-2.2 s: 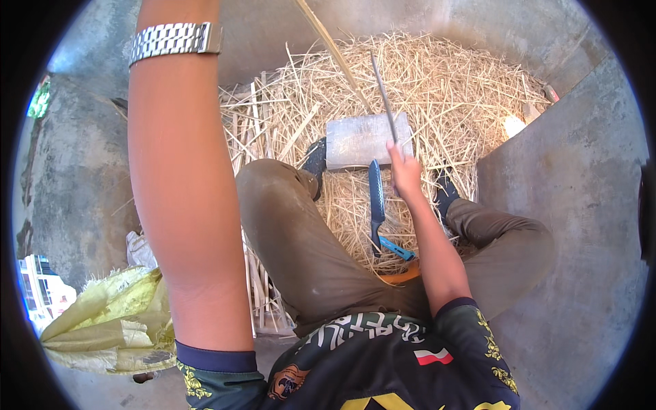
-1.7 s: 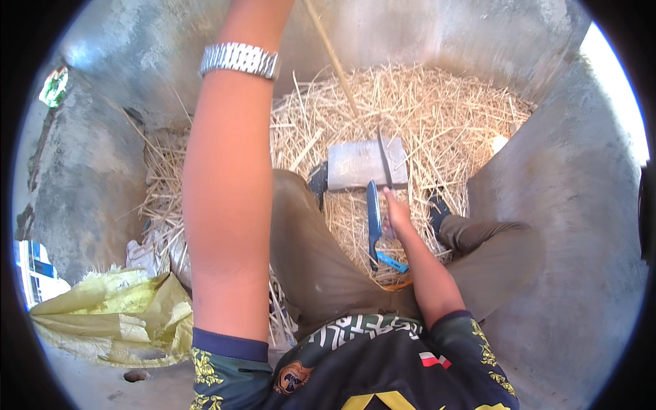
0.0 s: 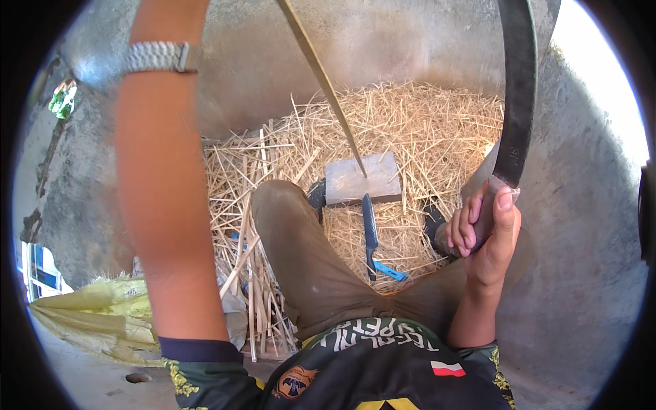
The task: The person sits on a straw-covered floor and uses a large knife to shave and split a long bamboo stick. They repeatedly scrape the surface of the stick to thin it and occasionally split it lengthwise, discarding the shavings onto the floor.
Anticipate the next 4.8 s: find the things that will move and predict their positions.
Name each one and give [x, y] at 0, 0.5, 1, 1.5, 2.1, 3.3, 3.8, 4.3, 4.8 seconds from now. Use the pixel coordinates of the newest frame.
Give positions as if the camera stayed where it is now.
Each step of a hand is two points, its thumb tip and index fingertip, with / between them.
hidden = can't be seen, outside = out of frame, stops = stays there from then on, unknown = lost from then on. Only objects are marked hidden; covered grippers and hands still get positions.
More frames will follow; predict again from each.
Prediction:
machete with wooden handle: [518, 113] [542, 107] [465, 121] [386, 124] [360, 133] [407, 109] [363, 165] stops
right hand: [513, 188]/[477, 217] [527, 186]/[481, 212] [468, 209]/[442, 241] [409, 262]/[406, 282] [406, 252]/[403, 276] [416, 181]/[414, 201] [394, 215]/[398, 211] [366, 268]/[379, 262] [364, 269]/[373, 270]

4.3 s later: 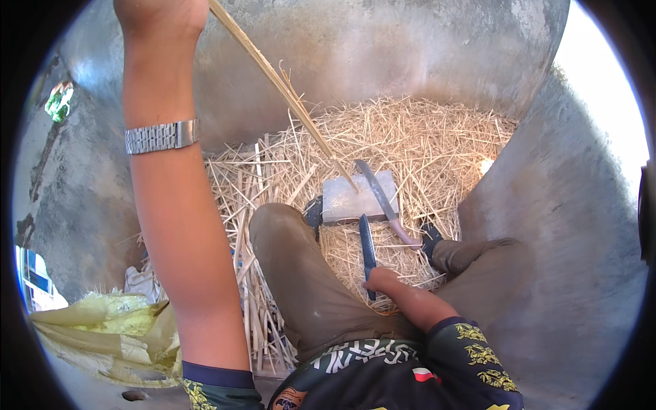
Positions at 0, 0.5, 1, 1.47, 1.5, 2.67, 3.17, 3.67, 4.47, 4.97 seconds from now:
long bamboo stick: [281, 87] [285, 84] hidden hidden hidden [310, 78] [311, 83] [304, 85] [294, 88] [269, 75]
black kitchen knife: [368, 253] [365, 254] [369, 251] [372, 219] [370, 217] [337, 97] [340, 123] [352, 145] [446, 112] [363, 238]
right hand: [364, 286]/[377, 280] [362, 287]/[371, 287] [364, 287]/[371, 287] [379, 242]/[390, 247] [380, 236]/[391, 242] [381, 138]/[385, 179] [364, 159]/[370, 190] [368, 180]/[367, 205] [414, 181]/[403, 191] [384, 251]/[391, 251]

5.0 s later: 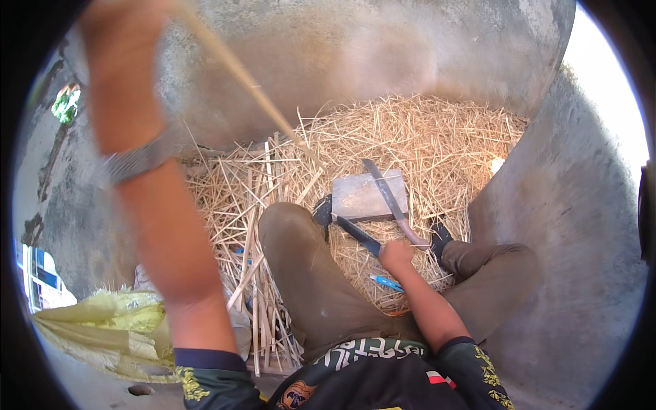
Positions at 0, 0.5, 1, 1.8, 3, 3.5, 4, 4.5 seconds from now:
long bamboo stick: [244, 80] [183, 216] [172, 269] [171, 333] hidden [182, 180] [246, 134] [281, 117]
machete with wooden handle: [390, 199] [412, 184] [408, 189] [408, 189] [409, 192] [415, 194] [398, 199] [417, 142]
black kitchen knife: [363, 238] [349, 250] stops
grey rectangular block: [368, 196] [368, 196] [353, 196] [332, 141] [301, 134] stops
right hand: [384, 250]/[392, 249] [406, 225]/[411, 229] [389, 192]/[397, 205] [361, 143]/[386, 130] [409, 231]/[421, 231] [412, 235]/[426, 229] [413, 230]/[414, 235] [421, 165]/[424, 167]

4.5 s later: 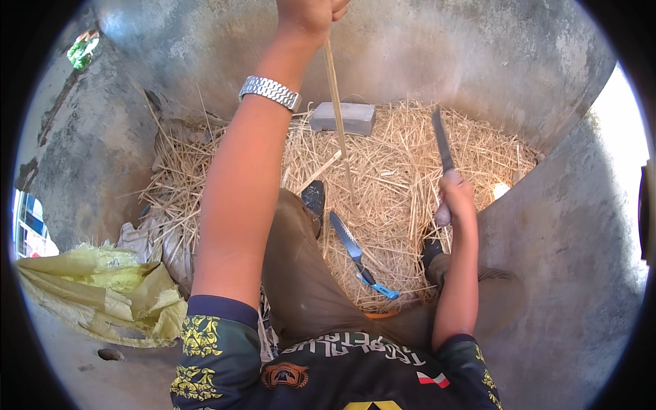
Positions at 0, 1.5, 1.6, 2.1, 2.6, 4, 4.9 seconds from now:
long bamboo stick: [335, 97] [298, 71] [300, 80] [317, 87] [319, 92] [310, 100] [304, 98]
machete with wooden handle: [446, 159] [405, 148] [431, 134] [373, 198] [364, 171] [452, 153] [443, 158]
right hand: [443, 181]/[445, 184] [409, 241]/[421, 244] [419, 239]/[434, 238] [370, 268]/[373, 274] [377, 254]/[374, 262] [404, 245]/[396, 252] [423, 250]/[412, 253]

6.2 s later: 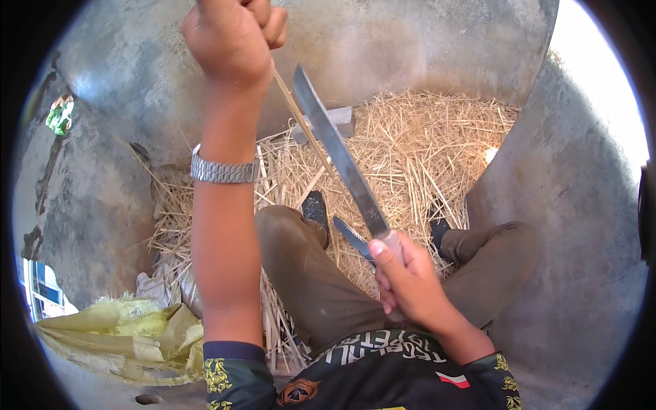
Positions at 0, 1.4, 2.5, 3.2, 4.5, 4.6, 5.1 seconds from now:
long bamboo stick: [294, 108] [282, 111] [292, 97] [263, 101] [256, 123] [243, 114] [231, 121]
machete with wooden handle: [346, 169] [349, 197] [357, 174] [406, 144] [303, 178] [339, 159] [363, 142]
left hand: outside/[229, 15] outside/[222, 26] outside/[229, 9] outside/[185, 43] outside/[211, 41] outside/[194, 49] [167, 5]/[181, 63]
right hand: [374, 245]/[372, 258] [382, 248]/[382, 259] [385, 237]/[385, 248] [429, 232]/[424, 243] [346, 239]/[351, 250] [365, 224]/[366, 237] [374, 189]/[377, 204]

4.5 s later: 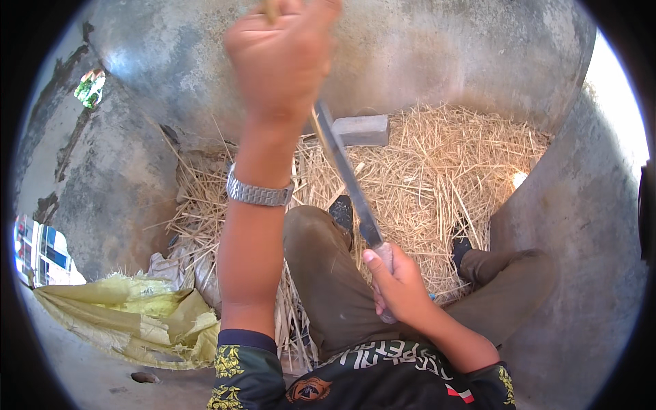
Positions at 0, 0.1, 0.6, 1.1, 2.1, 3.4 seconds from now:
long bamboo stick: [316, 125] [304, 115] [290, 120] [302, 115] [334, 123] [334, 125]
machete with wooden handle: [351, 184] [388, 170] [408, 156] [450, 199] stops
black kitchen knife: [380, 252] [380, 252] [380, 252] [381, 253] [372, 164] [542, 179]
left hand: outside/[279, 35] outside/[260, 40] outside/[243, 52] outside/[242, 28] outside/[263, 24] outside/[275, 44]
right hand: [378, 247]/[381, 259] [398, 235]/[397, 248] [409, 202]/[409, 216] [401, 273]/[406, 269] [402, 220]/[403, 227] [441, 229]/[430, 237]

